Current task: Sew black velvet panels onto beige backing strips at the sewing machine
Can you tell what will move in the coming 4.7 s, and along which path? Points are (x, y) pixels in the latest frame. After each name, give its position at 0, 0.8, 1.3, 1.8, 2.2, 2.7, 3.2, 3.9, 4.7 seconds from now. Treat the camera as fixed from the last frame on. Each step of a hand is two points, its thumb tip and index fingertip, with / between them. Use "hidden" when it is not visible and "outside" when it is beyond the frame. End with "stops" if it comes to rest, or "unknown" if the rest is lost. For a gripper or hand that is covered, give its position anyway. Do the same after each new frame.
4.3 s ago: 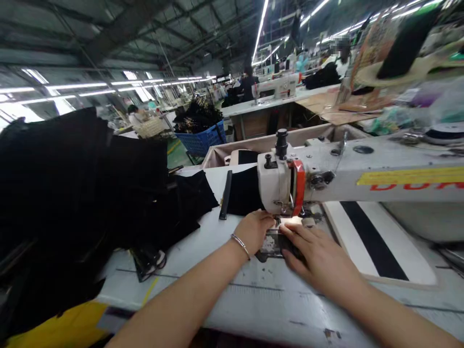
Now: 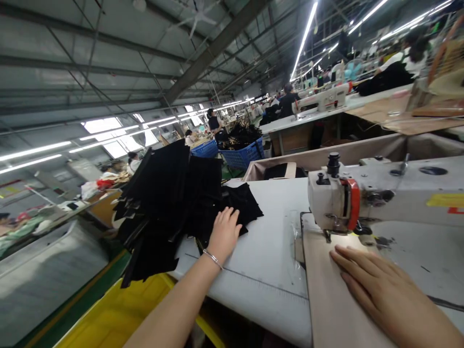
beige backing panel: (339, 302) (337, 295) (336, 291) (346, 307) (363, 328) (385, 347) (381, 342) (380, 344) (371, 308)
black velvet panel with zipper: hidden (157, 173) (159, 171) (168, 179) (286, 286) (308, 317) (310, 309) (310, 308) (302, 293)
left hand: (244, 227)/(246, 215) (177, 202)/(181, 182) (159, 195)/(168, 182) (197, 211)/(202, 194) (285, 235)/(286, 229) (319, 251)/(324, 247) (322, 242)/(321, 242) (327, 264)/(334, 253) outside

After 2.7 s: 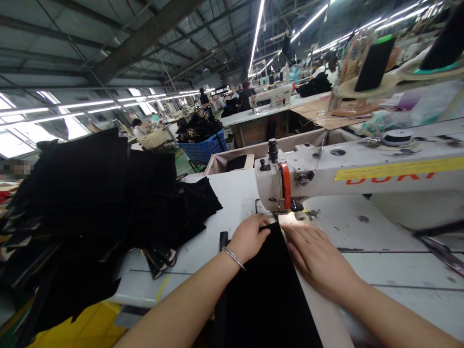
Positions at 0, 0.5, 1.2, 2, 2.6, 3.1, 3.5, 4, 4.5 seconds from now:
beige backing panel: (313, 298) (311, 295) (310, 297) (305, 270) (300, 258) (297, 244) (294, 232) (293, 229) (290, 220)
black velvet panel with zipper: (261, 295) (262, 288) (262, 287) (254, 276) (254, 259) (251, 235) (250, 221) (249, 215) (248, 199)
left hand: (269, 232)/(273, 228) (272, 224)/(271, 224) (275, 242)/(280, 232) (281, 346)/(294, 338) (283, 327)/(292, 313) (279, 288)/(290, 286) (274, 264)/(286, 260) (276, 257)/(285, 254) (273, 231)/(279, 232)
right hand: (291, 248)/(282, 230) (285, 252)/(279, 228) (286, 252)/(281, 231) (317, 336)/(302, 301) (313, 321)/(300, 290) (309, 305)/(296, 278) (301, 288)/(289, 262) (298, 279)/(288, 255) (290, 251)/(283, 233)

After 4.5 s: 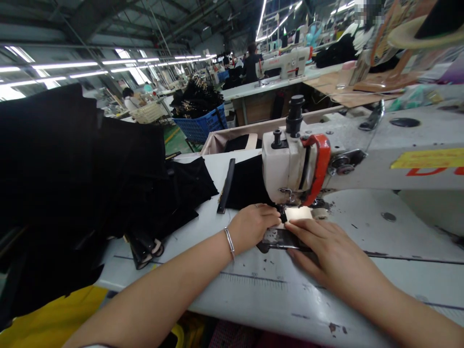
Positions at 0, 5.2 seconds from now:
left hand: (276, 224)/(283, 225) (367, 229)/(366, 213)
right hand: (295, 249)/(287, 227) (413, 273)/(407, 240)

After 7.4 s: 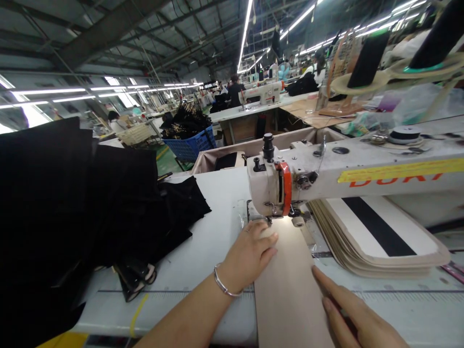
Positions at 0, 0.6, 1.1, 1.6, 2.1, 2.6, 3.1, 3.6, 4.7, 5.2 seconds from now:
beige backing panel: (290, 288) (291, 287) (277, 264) (277, 267) (278, 269) (289, 297) (308, 308) (310, 308) (300, 279) (304, 284)
black velvet panel with zipper: hidden hidden outside outside hidden (220, 302) (255, 313) (257, 303) (255, 293) (253, 304)
left hand: (276, 253)/(280, 239) (275, 248)/(279, 235) (224, 243)/(231, 231) (73, 199)/(61, 182) (37, 205)/(71, 187) (228, 226)/(222, 222) (262, 234)/(265, 228) (264, 227)/(264, 227) (291, 337)/(290, 285) outside/(300, 344)
right hand: (328, 308)/(312, 270) (327, 299)/(311, 268) (282, 263)/(274, 241) unknown

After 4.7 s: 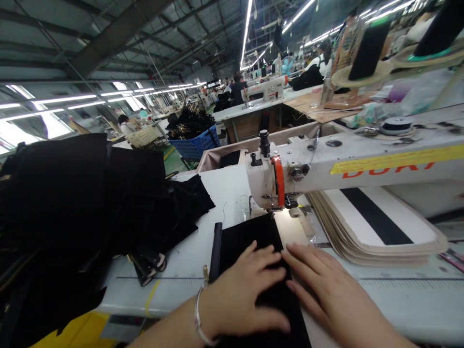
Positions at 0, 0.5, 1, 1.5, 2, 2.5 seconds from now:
beige backing panel: (299, 266) (302, 270) (296, 261) (294, 241) (289, 227) (285, 217)
black velvet panel with zipper: (254, 276) (252, 285) (247, 262) (244, 239) (242, 216) (240, 198)
left hand: (288, 316)/(289, 271) outside/(297, 322) (283, 301)/(290, 275) (276, 296)/(288, 291) (273, 261)/(280, 257) (268, 232)/(273, 233)
right hand: (294, 283)/(285, 253) (322, 338)/(299, 301) (310, 319)/(294, 286) (305, 302)/(289, 273) (299, 278)/(283, 253) (287, 250)/(279, 234)

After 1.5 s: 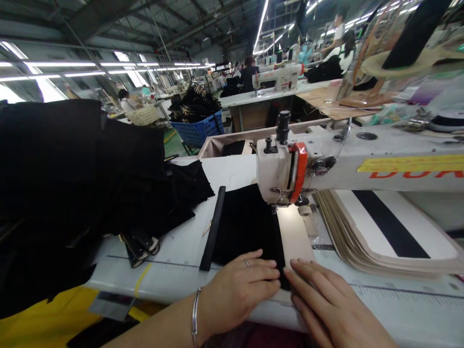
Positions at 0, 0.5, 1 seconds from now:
beige backing panel: (296, 240) (291, 224) (288, 214)
black velvet panel with zipper: (244, 232) (244, 209) (244, 190)
left hand: (272, 294)/(284, 289) (271, 257)/(279, 254) (268, 227)/(273, 229)
right hand: (300, 302)/(287, 271) (296, 278)/(283, 251) (287, 248)/(279, 230)

